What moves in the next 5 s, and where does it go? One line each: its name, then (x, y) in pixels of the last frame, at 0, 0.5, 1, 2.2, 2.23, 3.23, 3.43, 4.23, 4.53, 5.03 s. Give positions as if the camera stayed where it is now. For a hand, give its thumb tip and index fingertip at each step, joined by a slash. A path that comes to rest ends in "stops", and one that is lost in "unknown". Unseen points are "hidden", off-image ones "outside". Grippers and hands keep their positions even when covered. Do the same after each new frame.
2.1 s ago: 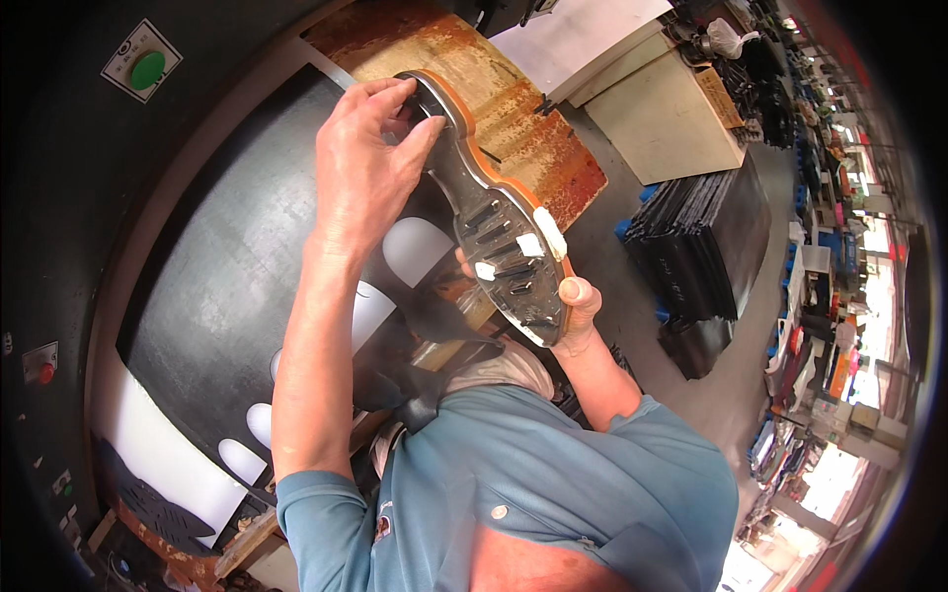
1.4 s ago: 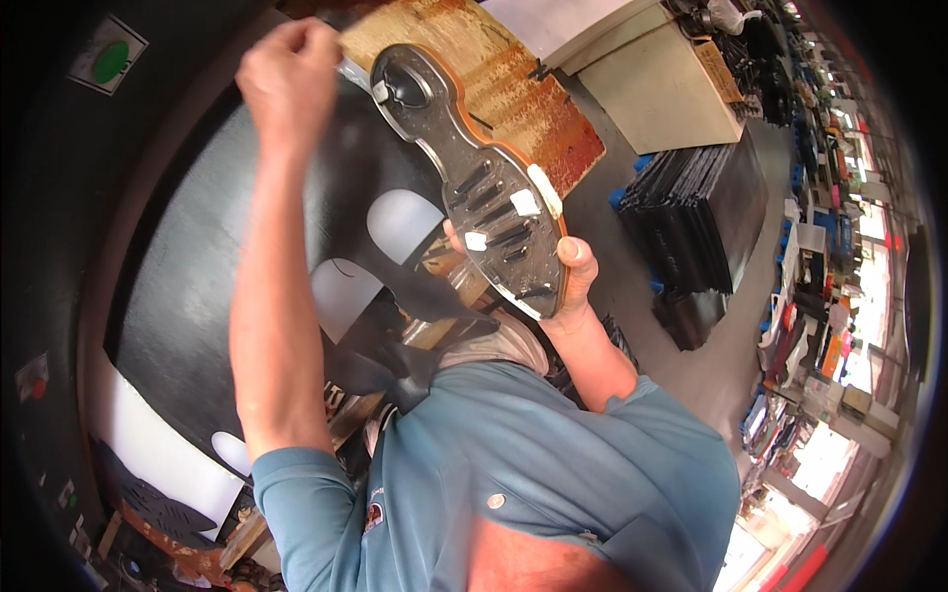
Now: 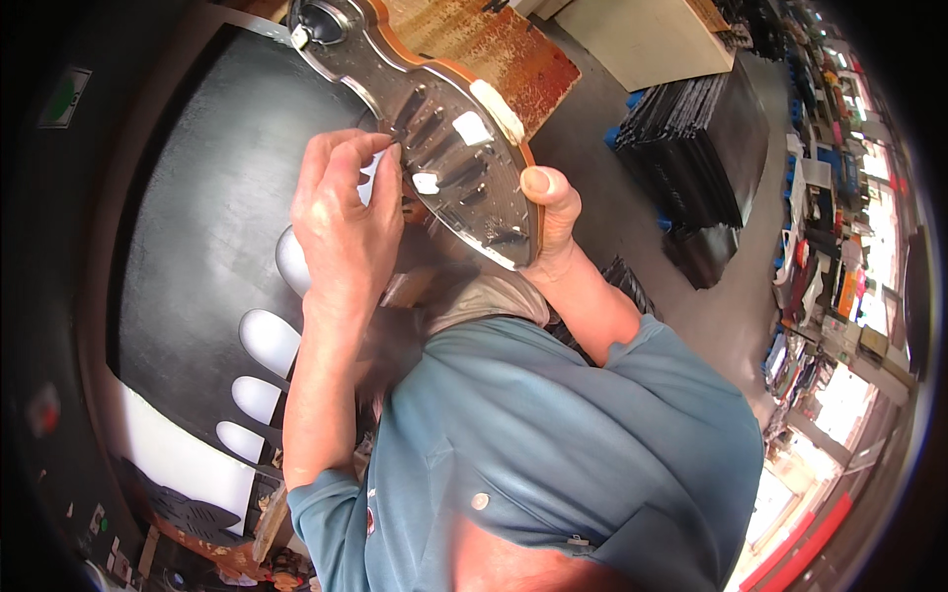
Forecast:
orange sole-shaped cutting die: (422, 118) (429, 128) (437, 123) (434, 111) (433, 111) (455, 127) (441, 119) (434, 122) (425, 120) (434, 111)
left hand: (387, 155)/(381, 145) (382, 157)/(384, 138) (400, 157)/(392, 139) (467, 199)/(461, 181) (468, 211)/(462, 194) (431, 129)/(427, 112) (428, 184)/(437, 164) (447, 238)/(444, 217) (436, 234)/(436, 213) (370, 116)/(374, 102)
right hand: (525, 167)/(436, 128) (533, 152)/(426, 135) (534, 150)/(441, 123) (526, 129)/(427, 116) (525, 130)/(423, 117) (523, 127)/(441, 109) (530, 135)/(446, 122) (527, 134)/(451, 129) (518, 130)/(447, 124) (530, 113)/(437, 91)

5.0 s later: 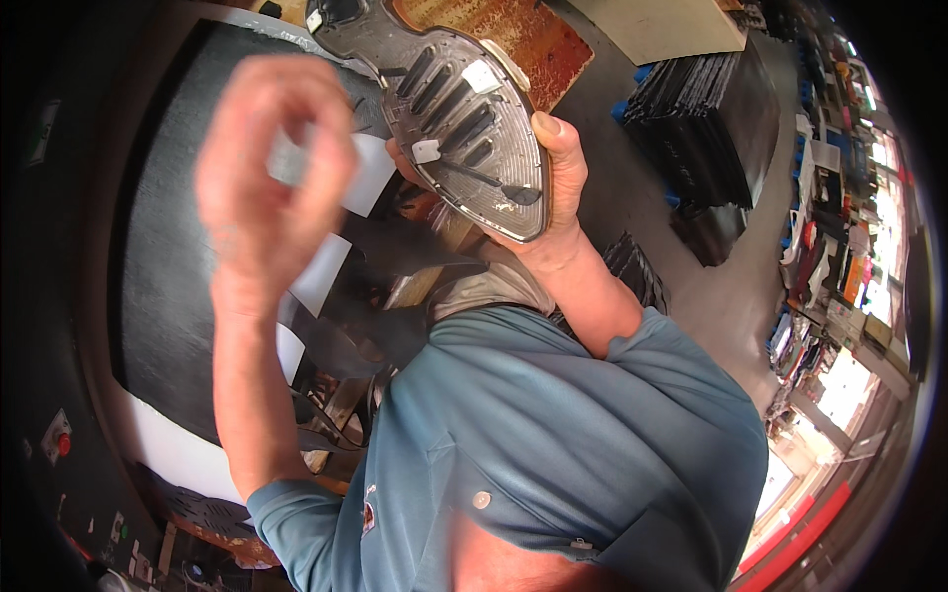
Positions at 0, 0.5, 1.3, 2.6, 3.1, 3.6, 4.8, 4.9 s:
orange sole-shaped cutting die: (437, 101) (431, 104) (440, 90) (194, 206) (218, 202) (189, 217) (174, 304) (176, 299)
large black rubber sheet with cutouts: (185, 237) (185, 237) (185, 237) (206, 266) (199, 286) (194, 296) (232, 280) (232, 280)
left hand: (363, 118)/(367, 104) (423, 230)/(448, 207) (286, 97)/(289, 66) (185, 360)/(156, 358) (183, 380)/(160, 382) (182, 390)/(155, 393) (231, 426)/(228, 422) (268, 419)/(270, 420)
right hand: (545, 106)/(439, 79) (548, 112)/(443, 98) (540, 107)/(430, 80) (271, 266)/(200, 220) (244, 126)/(240, 104) (242, 290)/(184, 247) (212, 344)/(157, 320) (205, 337)/(164, 312)

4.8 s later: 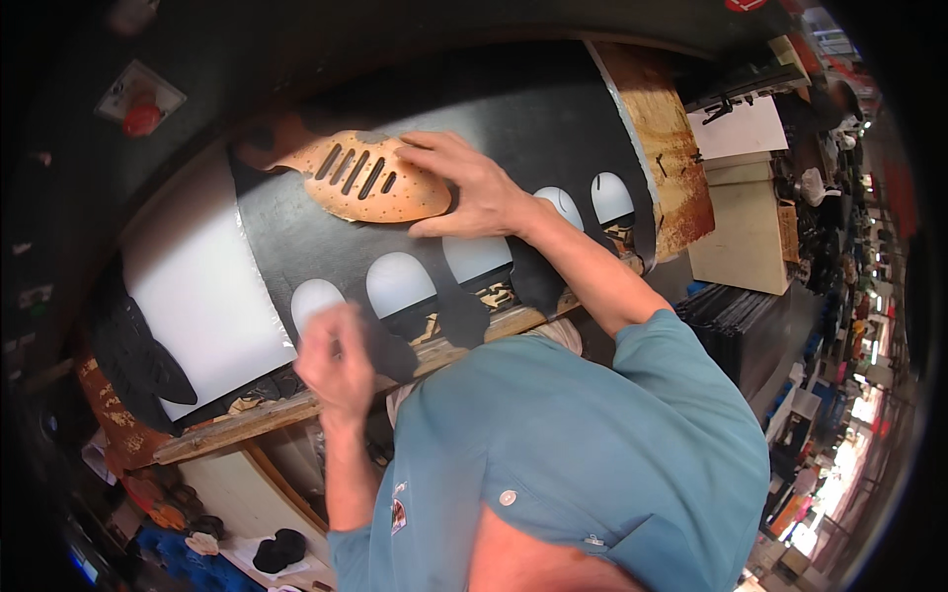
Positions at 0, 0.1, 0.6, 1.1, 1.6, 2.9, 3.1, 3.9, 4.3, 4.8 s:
orange sole-shaped cutting die: (344, 170) (348, 169) (348, 169) hidden hidden (397, 109) (411, 117) (447, 166) (483, 178) (506, 149)
black slotted rubber sole piece: hidden hidden hidden hidden hidden (393, 125) (391, 132) (436, 179) (385, 213) (377, 233)
left hand: (346, 310)/(347, 303) (397, 334)/(400, 336) (408, 312)/(402, 326) (426, 310)/(416, 308) (443, 308)/(430, 312) (345, 229)/(311, 211) (345, 183)/(314, 161) (516, 269)/(436, 190) (355, 273)/(377, 259) (344, 266)/(361, 248)
right hand: (418, 227)/(409, 156) (428, 216)/(426, 159) (589, 109)/(594, 113) (529, 228)/(536, 228) (548, 203)/(549, 209) (436, 159)/(397, 111) (441, 159)/(404, 119) (480, 225)/(447, 176) (521, 208)/(480, 171) (509, 203)/(520, 149)

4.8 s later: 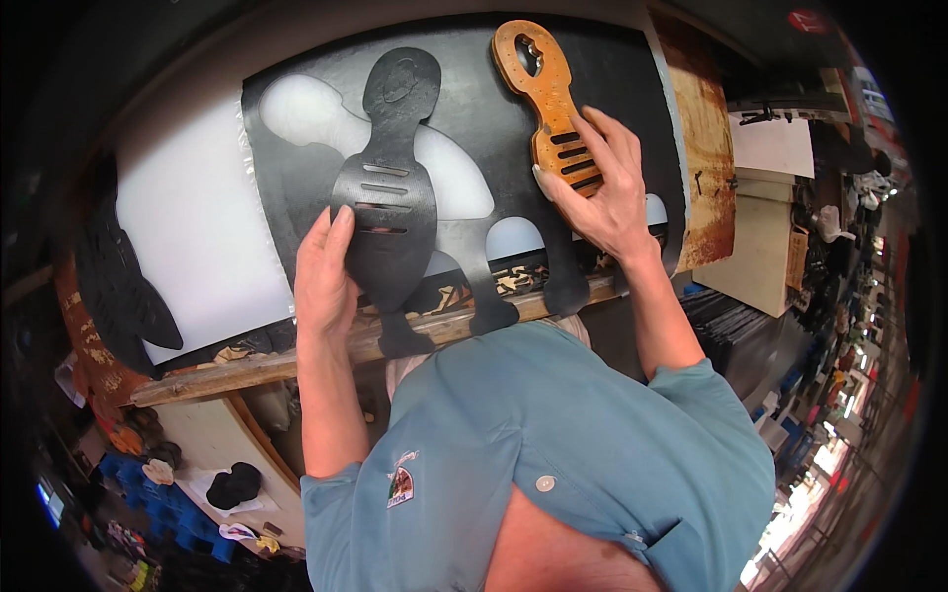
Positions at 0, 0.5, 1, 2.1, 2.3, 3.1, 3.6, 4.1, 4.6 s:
orange sole-shaped cutting die: (554, 118) (555, 120) (555, 120) (544, 97) (477, 84) (484, 99) (484, 99) hidden hidden
black slotted rubber sole piece: (388, 178) (442, 178) (209, 209) (125, 281) stops
small black oval rubber cutout: (398, 78) (390, 90) (571, 63) (646, 100) stops
left hand: (349, 213)/(371, 195) (404, 205)/(413, 121) (165, 236)/(167, 223) (375, 142)/(353, 104) (368, 142)/(349, 104) (393, 258)/(396, 238) (449, 273)/(440, 274) (447, 250)/(432, 258) (453, 252)/(437, 260)
right hand: (544, 177)/(569, 122) (424, 97)/(418, 81) (597, 45)/(574, 46) (557, 192)/(563, 118) (532, 167)/(509, 99) (663, 139)/(665, 123) (702, 119)/(699, 123) (614, 209)/(618, 212) (613, 204)/(617, 206)

